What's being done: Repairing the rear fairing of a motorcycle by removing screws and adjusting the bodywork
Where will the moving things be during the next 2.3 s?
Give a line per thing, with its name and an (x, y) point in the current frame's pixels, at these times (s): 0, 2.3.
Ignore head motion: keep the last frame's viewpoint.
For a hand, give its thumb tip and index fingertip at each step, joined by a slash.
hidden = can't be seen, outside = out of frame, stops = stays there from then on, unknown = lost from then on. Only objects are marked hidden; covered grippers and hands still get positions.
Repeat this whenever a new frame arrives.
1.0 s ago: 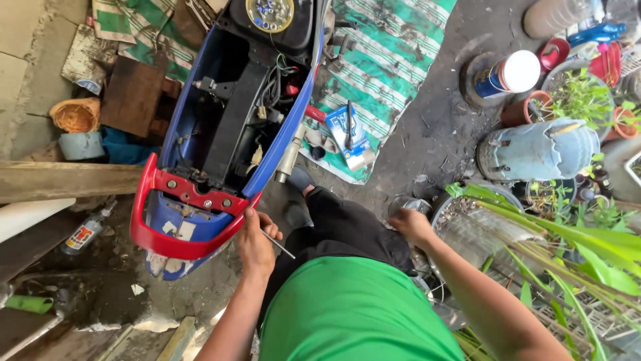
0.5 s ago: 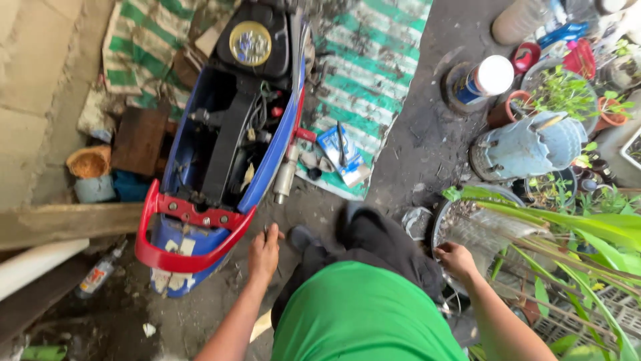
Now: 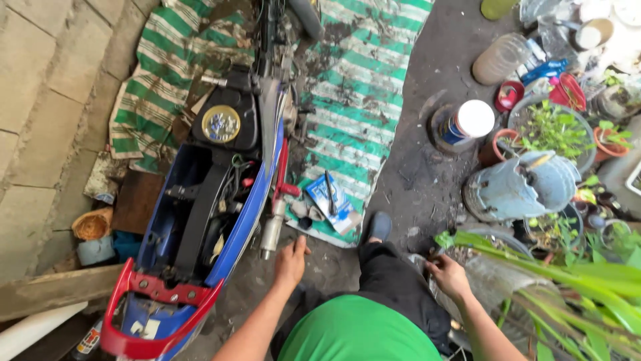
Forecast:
left hand: (302, 236)/(309, 253) outside
right hand: (424, 262)/(426, 260) outside

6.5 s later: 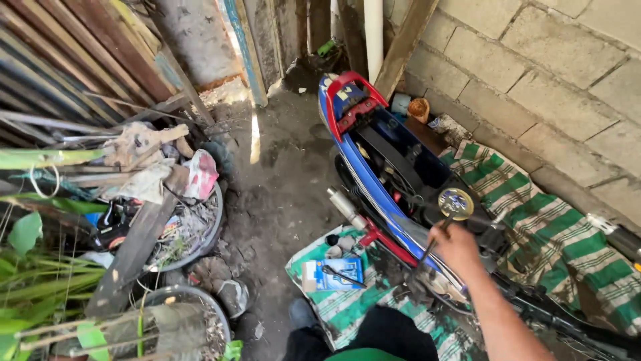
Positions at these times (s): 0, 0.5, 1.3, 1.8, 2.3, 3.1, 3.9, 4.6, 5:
T-handle socket wrench: (433, 244) (404, 85) (395, 72) (393, 69) (399, 58) (397, 63) (395, 55) (393, 48) (391, 49)
L-shaped hex key: hidden hidden (258, 93) (362, 13) (400, 29) hidden hidden (371, 25) (374, 30)
right hand: (431, 228)/(433, 231) (417, 76)/(416, 77) (389, 72)/(387, 70) (382, 66)/(384, 68) (383, 79)/(398, 69) (408, 71)/(413, 69) (346, 38)/(355, 34) (400, 71)/(412, 63) (384, 71)/(393, 67)

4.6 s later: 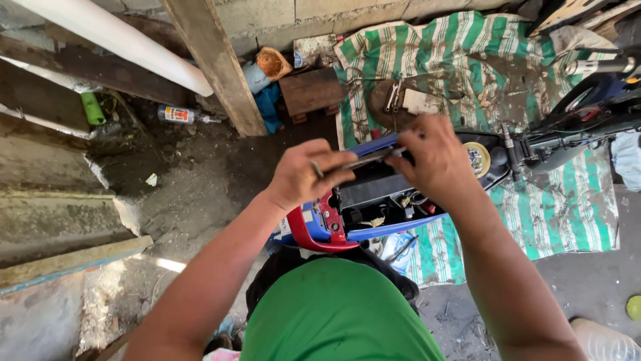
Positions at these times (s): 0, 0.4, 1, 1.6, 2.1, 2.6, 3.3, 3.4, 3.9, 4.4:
T-handle socket wrench: (369, 157) (369, 163) (332, 147) (358, 164) (365, 153) (353, 155) (353, 145) (353, 145) (396, 148) (392, 230)
L-shaped hex key: (317, 169) (313, 161) (308, 150) (317, 153) (326, 156) (304, 157) (308, 130) (308, 129) (302, 183) (295, 234)
left hand: (352, 176)/(348, 163) (384, 140)/(324, 116) (369, 169)/(366, 159) (365, 183)/(365, 157) (354, 160)/(357, 153) (341, 154)/(340, 147) (347, 129)/(340, 132) (346, 130)/(339, 134) (307, 207)/(304, 221) (320, 230)/(321, 234)
right hand: (394, 164)/(399, 143) (388, 188)/(390, 172) (413, 161)/(402, 129) (386, 139)/(390, 127) (388, 151)/(400, 147) (363, 164)/(381, 157) (366, 159)/(379, 154) (365, 162)/(378, 155) (405, 165)/(414, 161) (401, 241)/(401, 232)

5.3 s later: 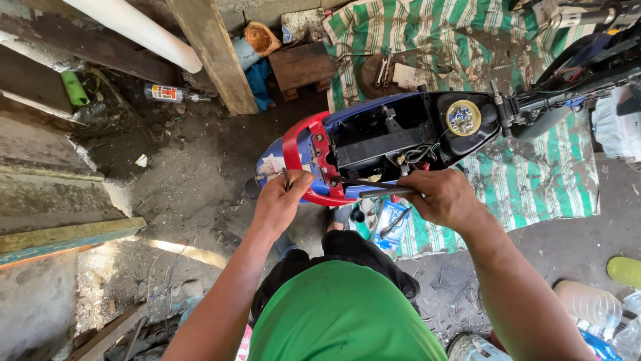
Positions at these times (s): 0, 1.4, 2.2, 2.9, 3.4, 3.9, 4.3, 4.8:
T-handle socket wrench: (384, 190) (385, 164) (385, 154) (390, 157) (502, 135) (410, 137) (428, 116) (434, 122)
L-shaped hex key: (286, 178) (318, 144) (393, 98) (406, 105) (434, 165) (419, 150) (372, 189) (316, 235)
left hand: (307, 174)/(313, 181) (352, 140)/(343, 141) (407, 101)/(398, 110) (420, 105)/(419, 108) (444, 172)/(433, 166) (439, 149)/(424, 156) (361, 171)/(351, 181) (316, 199)/(326, 196)
right hand: (401, 193)/(397, 188) (383, 189)/(378, 175) (382, 160)/(376, 157) (377, 164)/(374, 163) (511, 115)/(480, 123) (418, 188)/(419, 195) (428, 151)/(425, 158) (442, 159)/(444, 162)

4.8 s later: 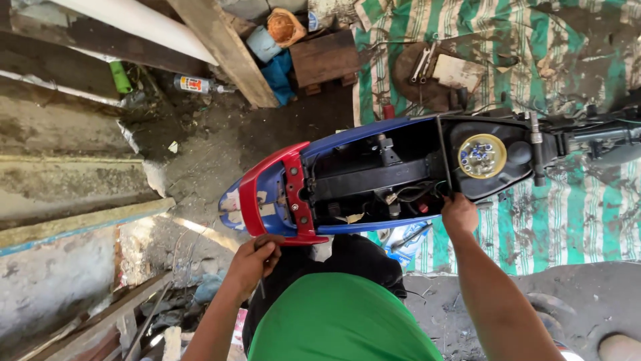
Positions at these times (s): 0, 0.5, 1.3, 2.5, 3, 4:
T-handle socket wrench: (444, 155) (426, 165) stops
L-shaped hex key: (262, 285) (276, 257) hidden (243, 218) stops
left hand: (272, 245)/(284, 242) (293, 228)/(306, 223) (305, 239)/(318, 235) (262, 222)/(271, 226) stops
right hand: (448, 198)/(452, 200) (382, 229)/(384, 218) (308, 243)/(304, 238) (290, 196)/(287, 190) (285, 190)/(287, 185) (285, 187)/(288, 189)

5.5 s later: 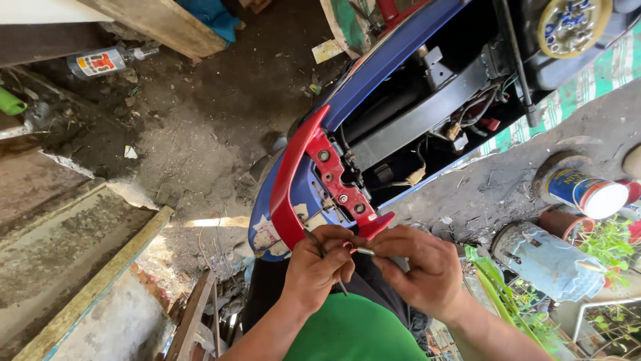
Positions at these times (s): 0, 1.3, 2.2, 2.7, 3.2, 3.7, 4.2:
L-shaped hex key: (327, 261) (328, 248) (331, 250) (330, 250) (340, 242) (358, 218) (375, 194)
small silver bolt: (365, 251) (332, 182) (328, 175) stops
left hand: (350, 251)/(351, 238) (362, 259)/(356, 252) (362, 261)/(360, 254) (361, 262)/(360, 254) (349, 248)/(365, 248) (396, 241)/(400, 245) (356, 196)/(365, 190)
right hand: (373, 259)/(376, 252) (338, 178)/(329, 175) (334, 175)/(331, 172) (323, 179)/(331, 177) (360, 184)/(353, 177) (403, 237)/(390, 237) (390, 204)/(387, 203)

